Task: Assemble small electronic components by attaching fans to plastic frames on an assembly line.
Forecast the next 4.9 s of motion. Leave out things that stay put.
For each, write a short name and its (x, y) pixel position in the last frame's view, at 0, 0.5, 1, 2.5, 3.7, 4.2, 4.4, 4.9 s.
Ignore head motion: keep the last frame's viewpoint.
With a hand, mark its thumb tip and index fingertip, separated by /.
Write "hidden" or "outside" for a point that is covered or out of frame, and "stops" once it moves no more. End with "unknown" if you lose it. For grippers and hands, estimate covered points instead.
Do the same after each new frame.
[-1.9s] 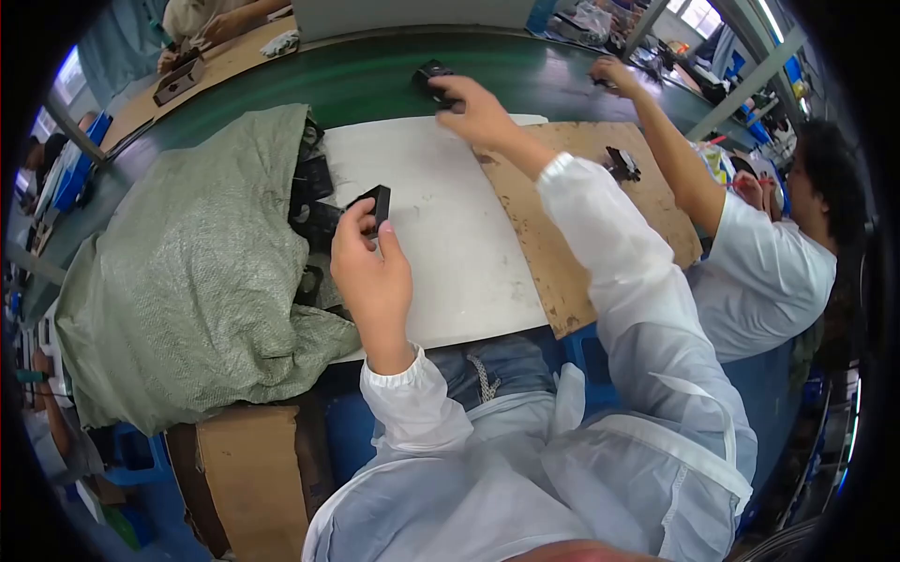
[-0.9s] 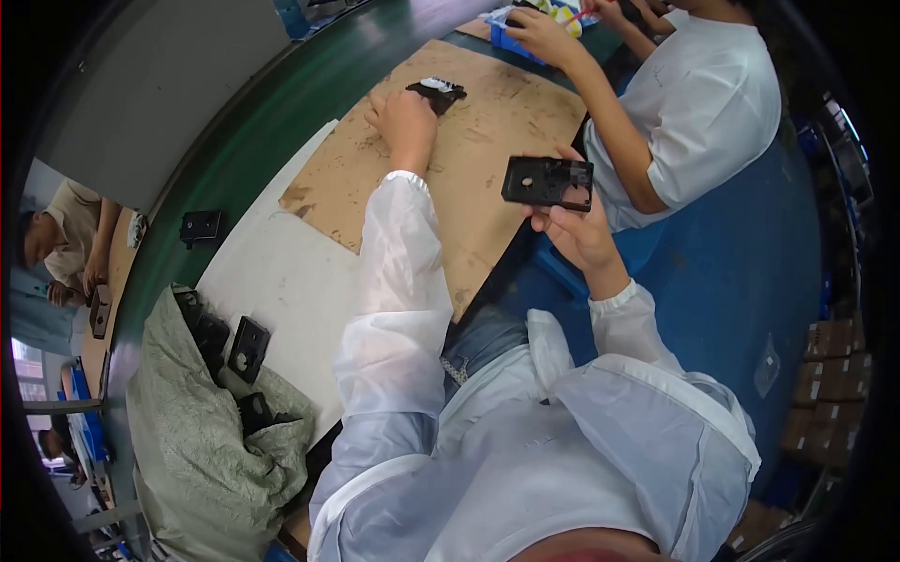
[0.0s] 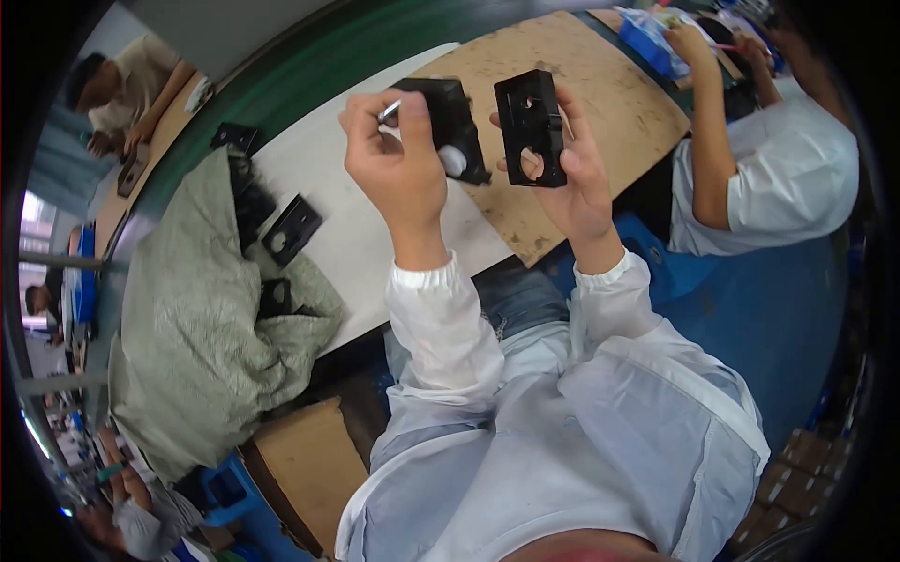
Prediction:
black plastic housing cover: (530, 129) (343, 226) (347, 226) (369, 202) (327, 228) (328, 203) (332, 214) (342, 156)
black frame with white gears: (443, 129) (343, 222) (351, 221) (379, 207) (343, 227) (319, 212) (322, 218) (339, 161)
left hand: (424, 106)/(418, 104) (294, 206)/(335, 176) (309, 187)/(349, 169) (347, 174)/(373, 164) (332, 188)/(353, 178) (414, 185)/(376, 160) (421, 199)/(386, 168) (366, 199)/(328, 189)
right hand: (565, 148)/(548, 83) (426, 224)/(404, 131) (440, 215)/(409, 127) (440, 189)/(416, 139) (419, 214)/(391, 162) (438, 173)/(413, 118) (452, 118)/(428, 81) (365, 98)/(357, 107)

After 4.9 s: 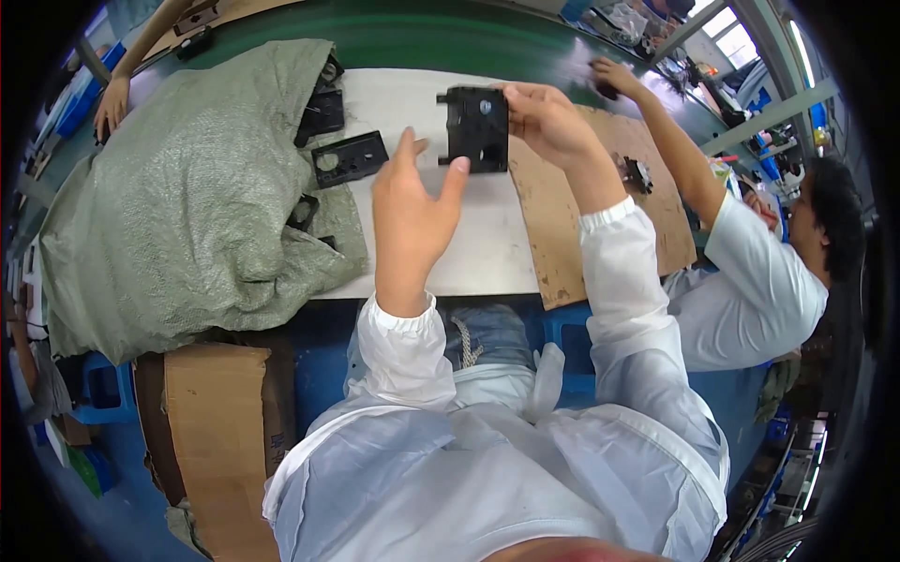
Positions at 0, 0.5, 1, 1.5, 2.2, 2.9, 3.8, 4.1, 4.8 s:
black plastic housing cover: (480, 129) (486, 41) (550, 48) (550, 48) (550, 48) (550, 48) hidden hidden hidden
black frame with white gears: (470, 131) (483, 43) (549, 49) (549, 49) (549, 49) (549, 49) hidden hidden hidden
black plastic housing cover: (349, 159) (371, 163) (622, 231) (656, 309) (581, 209) (570, 206) (546, 204) (544, 204) (538, 210)
black frame with white gears: (636, 174) (636, 174) (636, 174) (633, 179) (535, 197) (536, 201) (525, 204) (518, 205) (520, 209)
left hand: (455, 176)/(425, 146) (382, 195)/(377, 174) (605, 214)/(608, 202) (621, 180)/(616, 170) (507, 142)/(523, 152) (519, 143)/(531, 154) (504, 157)/(511, 168) (493, 160)/(508, 174) (492, 166)/(503, 176)
right hand: (504, 96)/(485, 97) (480, 50)/(474, 50) (638, 218)/(623, 199) (681, 309)/(668, 278) (607, 191)/(583, 147) (591, 182)/(570, 148) (573, 173)/(533, 159) (569, 175)/(534, 156) (553, 176)/(523, 165)

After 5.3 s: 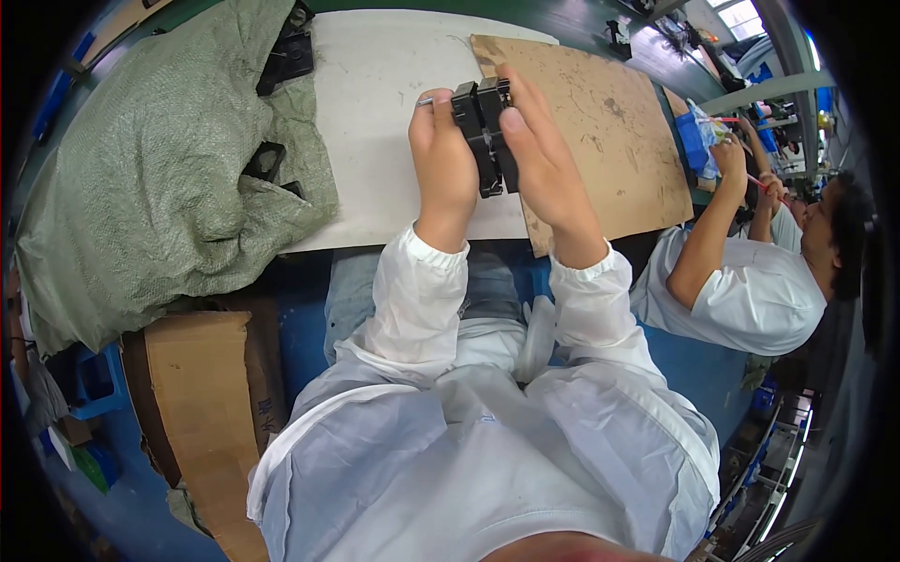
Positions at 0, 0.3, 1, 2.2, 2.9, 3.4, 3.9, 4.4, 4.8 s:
black plastic housing cover: (499, 133) (515, 143) (418, 135) (408, 65) (468, 4) outside outside hidden hidden
black frame with white gears: (474, 138) (487, 146) (388, 144) (401, 88) (466, 14) outside outside hidden hidden
green drink bottle: hidden hidden hidden hidden hidden hidden hidden (285, 301) (279, 325)
left hand: (438, 97)/(463, 103) (441, 103)/(474, 115) (359, 97)/(384, 82) (433, 116)/(410, 83) (443, 152)/(407, 106) (334, 226)/(335, 217) (382, 179)/(383, 170) (253, 311)/(246, 300) (250, 317)/(246, 306)
right hand: (525, 106)/(500, 76) (547, 113)/(502, 58) (456, 101)/(417, 97) (495, 8)/(443, 19) outside outside (527, 249)/(505, 242) (305, 307)/(289, 289) (293, 331)/(274, 310)

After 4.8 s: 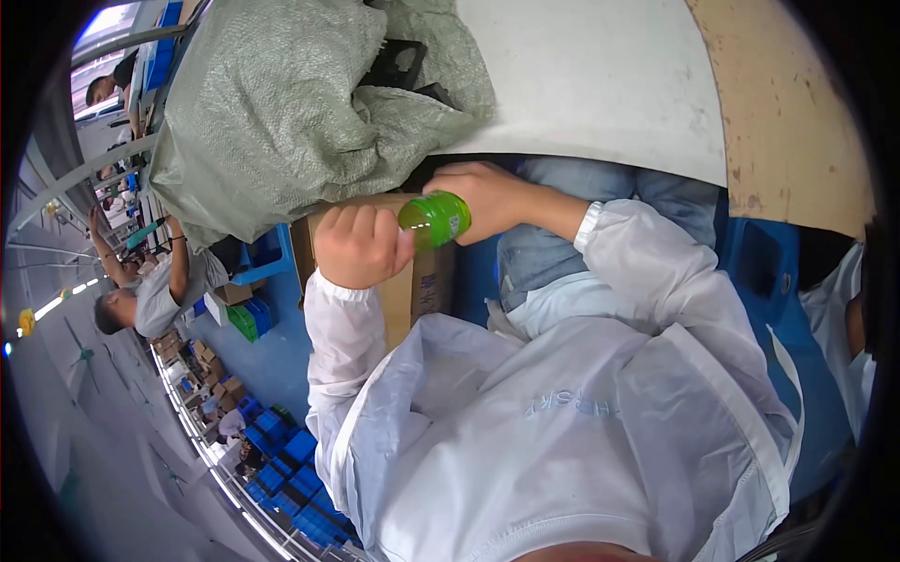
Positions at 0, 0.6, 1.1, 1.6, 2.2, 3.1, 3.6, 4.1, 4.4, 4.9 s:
green drink bottle: (437, 218) (429, 209) (438, 201) (426, 200) (431, 204) (441, 202) (446, 220) (521, 356) (641, 450) hidden
white bottle cap: hidden (397, 235) (401, 215) hidden hidden (399, 218) hidden hidden hidden hidden
left hand: (398, 215)/(395, 204) (402, 220)/(369, 230) (405, 207)/(381, 214) (388, 191)/(371, 205) (394, 203)/(370, 206) (406, 237)/(400, 205) (356, 237)/(364, 246) (537, 193)/(542, 190) (514, 169)/(528, 176) (518, 143)/(539, 159)
right hand: (452, 225)/(433, 203) (453, 228)/(432, 214) (462, 225)/(443, 204) (449, 214)/(440, 194) (457, 226)/(441, 203) (462, 225)/(438, 201) (464, 235)/(431, 204) (445, 271)/(398, 247) (495, 222)/(439, 168) unknown

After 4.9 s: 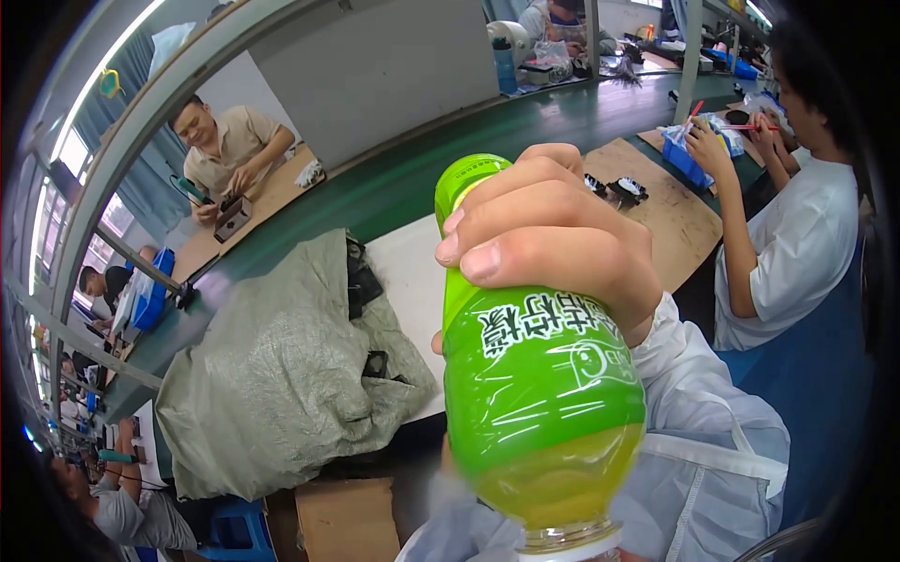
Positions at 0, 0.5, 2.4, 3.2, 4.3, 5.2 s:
green drink bottle: (537, 358) (563, 375) (583, 349) (564, 383) (400, 508) (410, 502)
white bottle cap: hidden hidden hidden hidden (371, 533) (382, 514)
left hand: (458, 413)/(477, 418) (489, 367)/(510, 365) unknown
right hand: (457, 303)/(453, 279) (448, 304)/(470, 284) (457, 256)/(486, 233) (468, 321)/(479, 291) (412, 510)/(387, 495) (425, 507)/(399, 491)

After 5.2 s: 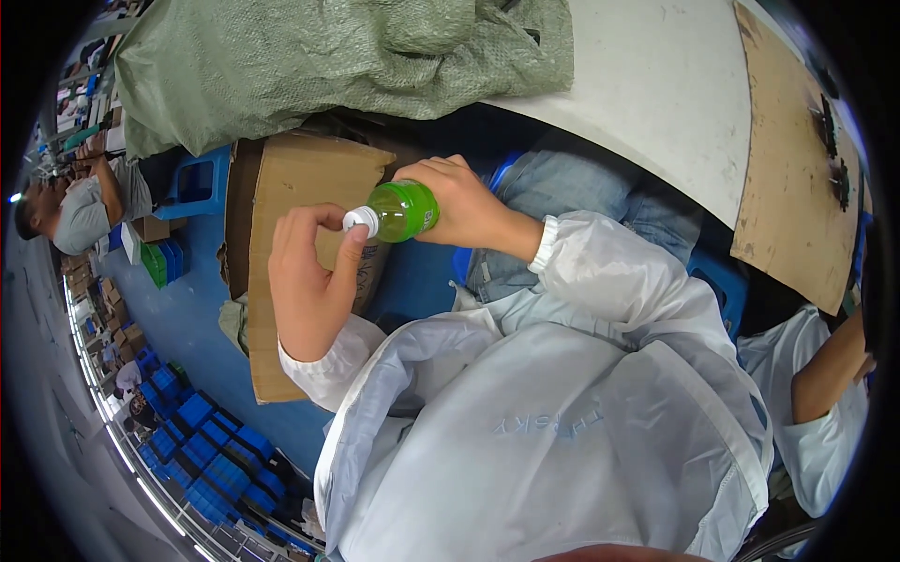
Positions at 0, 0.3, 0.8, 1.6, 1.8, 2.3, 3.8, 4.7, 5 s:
green drink bottle: (402, 209) (407, 202) (411, 190) (438, 188) (439, 190) (438, 192) hidden hidden hidden
left hand: (356, 238)/(338, 213) (367, 220)/(350, 203) (381, 170)/(369, 166) (393, 124)/(395, 121) (391, 137)/(393, 131) (391, 143)/(400, 122) outside (484, 174)/(486, 161) (568, 182)/(591, 160)
right hand: (417, 225)/(398, 189) (421, 217)/(405, 183) (426, 224)/(418, 193) (427, 219)/(428, 202) (430, 221)/(429, 205) (433, 229)/(431, 209) (675, 273)/(672, 276) outside outside

